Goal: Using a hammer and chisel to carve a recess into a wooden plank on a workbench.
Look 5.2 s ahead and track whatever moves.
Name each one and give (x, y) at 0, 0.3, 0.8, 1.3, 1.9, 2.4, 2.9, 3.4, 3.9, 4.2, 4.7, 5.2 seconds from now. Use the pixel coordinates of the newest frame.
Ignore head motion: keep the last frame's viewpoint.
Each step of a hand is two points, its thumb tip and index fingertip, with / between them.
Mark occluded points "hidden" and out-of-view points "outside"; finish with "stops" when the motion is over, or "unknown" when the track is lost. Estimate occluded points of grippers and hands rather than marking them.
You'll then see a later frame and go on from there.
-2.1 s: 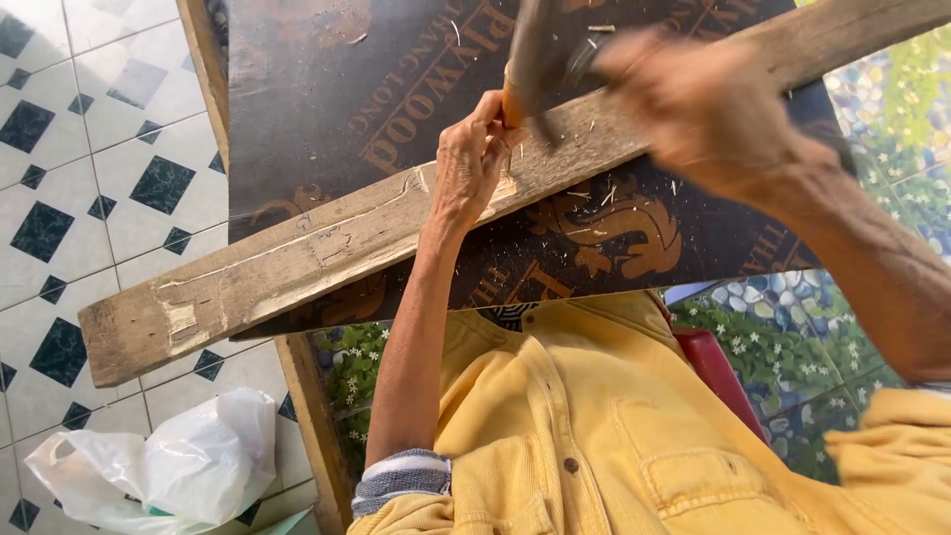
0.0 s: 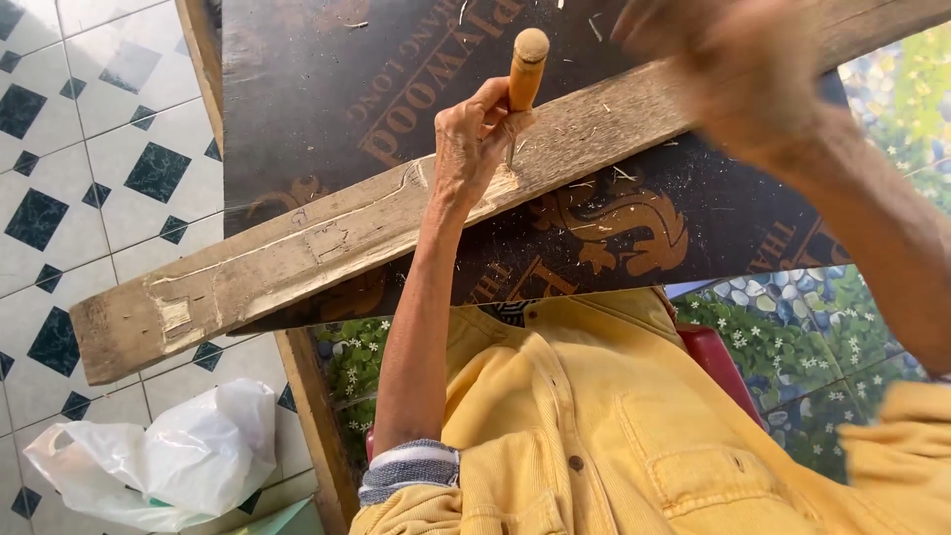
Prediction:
wooden-handled chisel: (520, 104) (516, 112) (521, 102) (523, 112) (527, 110) (513, 109) (514, 114) (551, 88) (609, 109) (527, 89) (387, 145) (390, 149)
claw hammer with black grip: (661, 22) (838, 117) (789, 103) hidden hidden hidden (636, 49) (702, 180) (693, 228) (677, 220) stops
left hand: (534, 113)/(523, 86) (529, 116)/(518, 91) (532, 110)/(522, 86) (536, 115)/(525, 89) (533, 113)/(526, 89) (528, 118)/(518, 91) (530, 115)/(520, 93) (555, 102)/(551, 80) (604, 122)/(599, 114) (537, 98)/(536, 71) (395, 154)/(391, 134) (399, 158)/(388, 141)
right hand: (665, 3)/(639, 34) (662, 37)/(663, 49) (621, 56)/(614, 57) (638, 35)/(631, 51) unknown

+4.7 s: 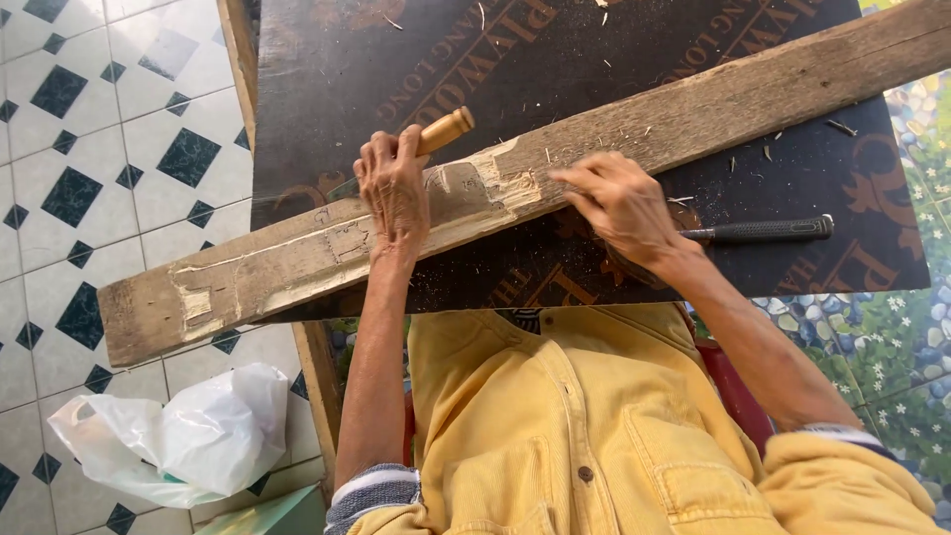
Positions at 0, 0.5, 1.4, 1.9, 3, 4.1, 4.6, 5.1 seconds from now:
wooden-handled chisel: (416, 146) (419, 149) (418, 150) (420, 150) (419, 140) (515, 114) (553, 115) (564, 112)
claw hammer with black grip: (710, 236) (710, 236) (710, 236) (710, 236) (710, 236) (713, 231) (712, 235) (776, 160)
left hand: (423, 154)/(421, 135) (427, 158)/(417, 141) (424, 156)/(416, 143) (425, 155)/(418, 142) (432, 139)/(420, 123) (531, 117)/(517, 91) (566, 115)/(558, 94) (579, 121)/(573, 95)
right hand: (571, 190)/(561, 181) (536, 179)/(536, 169) (539, 164)/(540, 166) (529, 159)/(542, 177) (650, 200)/(655, 192) (692, 200)/(692, 205) (687, 246)/(699, 226) (751, 169)/(756, 148)

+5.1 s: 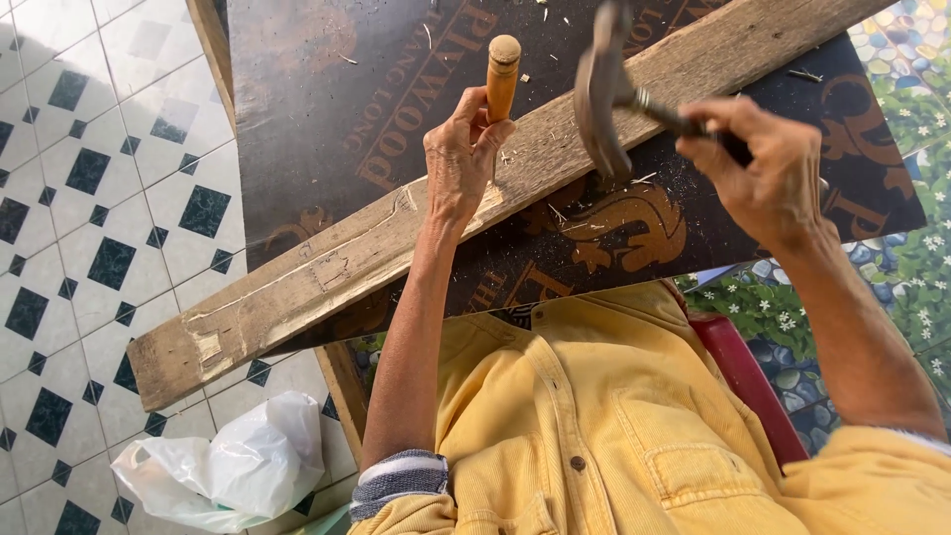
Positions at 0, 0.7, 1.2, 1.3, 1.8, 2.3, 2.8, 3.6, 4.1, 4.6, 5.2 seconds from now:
wooden-handled chisel: (498, 116) (495, 118) (500, 119) (501, 116) (507, 116) (516, 112) (513, 114) (536, 111) (559, 107) (533, 98) (366, 173)
claw hammer with black grip: (695, 128) (659, 48) (663, 78) (632, 66) (668, 61) (696, 38) (662, 51) (707, 217) (711, 201) stops
left hand: (513, 122)/(502, 99) (508, 126)/(500, 102) (514, 125)/(505, 103) (516, 124)/(505, 101) (520, 120)/(511, 99) (529, 119)/(521, 97) (528, 123)/(516, 98) (545, 120)/(537, 107) (565, 125)/(555, 107) (533, 111)/(531, 98) (374, 166)/(352, 155)
right hand: (684, 139)/(687, 117) (648, 58)/(640, 36) (629, 83)/(619, 53) (630, 84)/(624, 60) (661, 75)/(643, 61) (667, 68)/(673, 82) (660, 71)/(661, 52) (693, 220)/(688, 195) (686, 204)/(687, 188) stops

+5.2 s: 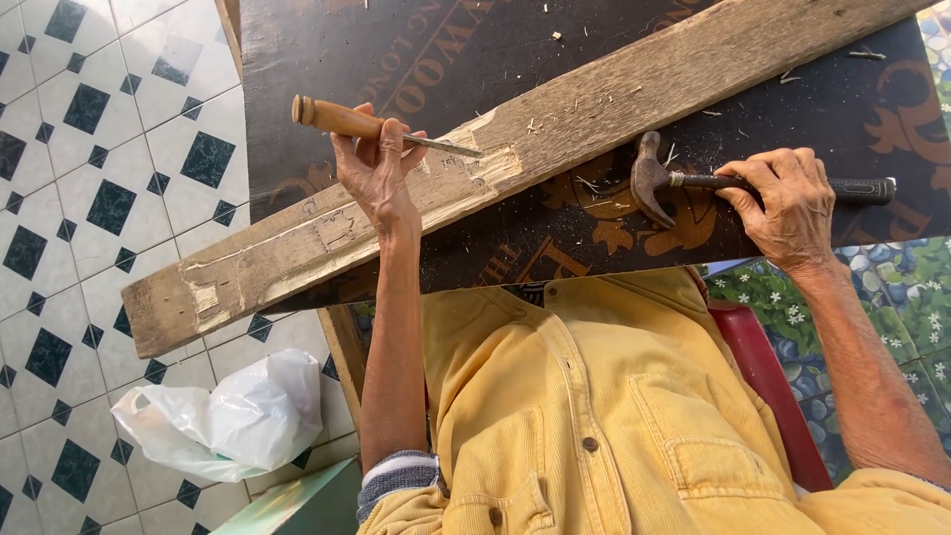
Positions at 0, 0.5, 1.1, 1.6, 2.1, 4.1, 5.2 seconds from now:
wooden-handled chisel: (383, 131) (398, 136) (436, 124) (441, 123) (453, 119) (453, 116) (466, 217)
claw hammer with black grip: (746, 183) (743, 185) (743, 185) (743, 186) (742, 172) (561, 49) (700, 201)
left hand: (393, 123)/(369, 110) (420, 124)/(372, 119) (472, 119)/(430, 108) (467, 124)/(453, 112) (475, 119)/(453, 93) (470, 118)/(455, 104) (488, 206)/(477, 186)
right hand: (720, 183)/(726, 168) (719, 182)/(725, 169) (719, 184)/(725, 169) (719, 183)/(726, 169) (706, 172)/(718, 158) (543, 61)/(518, 32) (679, 210)/(682, 181)

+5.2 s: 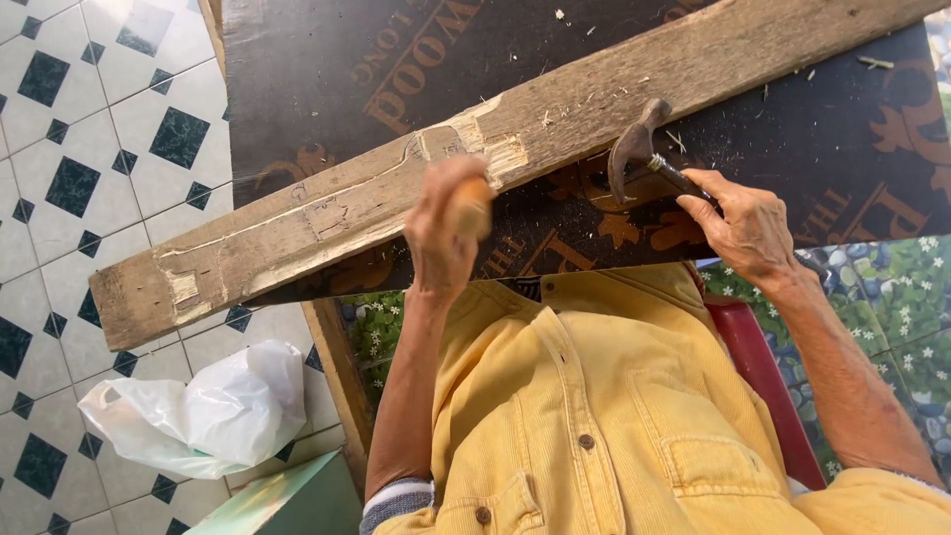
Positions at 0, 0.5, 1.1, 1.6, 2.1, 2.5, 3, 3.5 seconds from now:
wooden-handled chisel: (470, 205) (548, 239) (413, 148) (425, 104) (466, 134) (538, 266) (566, 222) (580, 199)
claw hammer with black grip: (701, 193) (700, 195) (722, 182) (726, 179) (726, 182) (734, 180) stops
left hand: (492, 194)/(483, 172) (539, 232)/(558, 227) (431, 155)/(417, 116) (441, 115)/(415, 81) (484, 149)/(471, 119) (550, 265)/(562, 247) (456, 341)/(458, 330) (453, 410)/(445, 401)
right hand: (682, 202)/(686, 172) (683, 202)/(687, 171) (698, 179)/(700, 160) (711, 171)/(699, 156) (692, 176)/(698, 156) (665, 231)/(650, 196) (582, 248)/(580, 214) (587, 226)/(581, 194)

